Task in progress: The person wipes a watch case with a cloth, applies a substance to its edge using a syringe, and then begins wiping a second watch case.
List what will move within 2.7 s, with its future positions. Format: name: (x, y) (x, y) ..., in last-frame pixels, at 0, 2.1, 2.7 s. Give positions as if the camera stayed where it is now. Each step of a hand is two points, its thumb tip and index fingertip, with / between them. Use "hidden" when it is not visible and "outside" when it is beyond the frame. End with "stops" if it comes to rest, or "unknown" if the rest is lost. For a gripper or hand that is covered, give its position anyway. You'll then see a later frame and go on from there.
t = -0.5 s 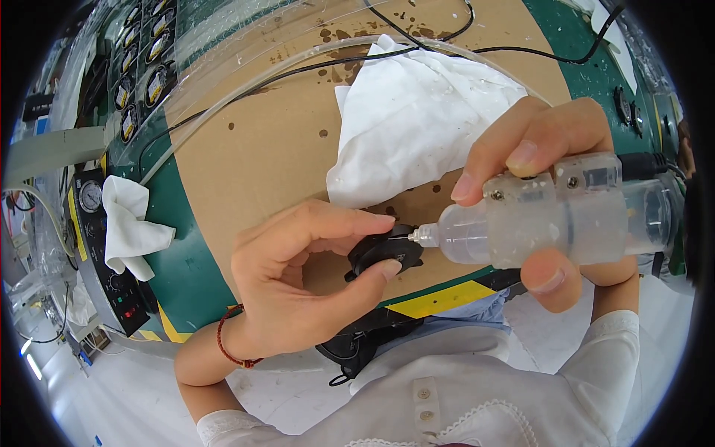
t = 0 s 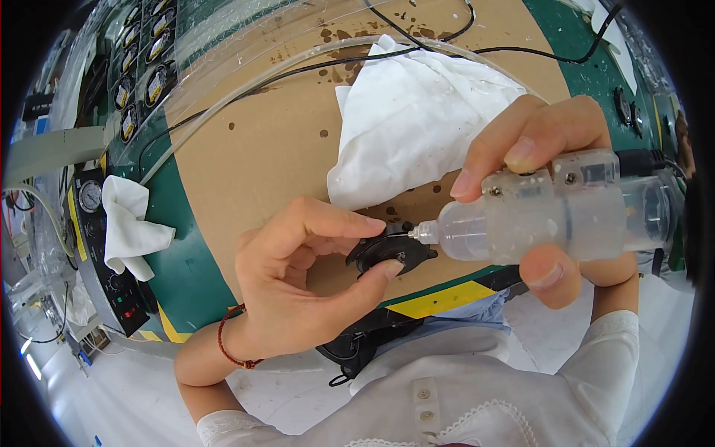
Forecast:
left hand: (387, 271)/(371, 230) (390, 272)/(376, 216) (388, 273)/(373, 219)

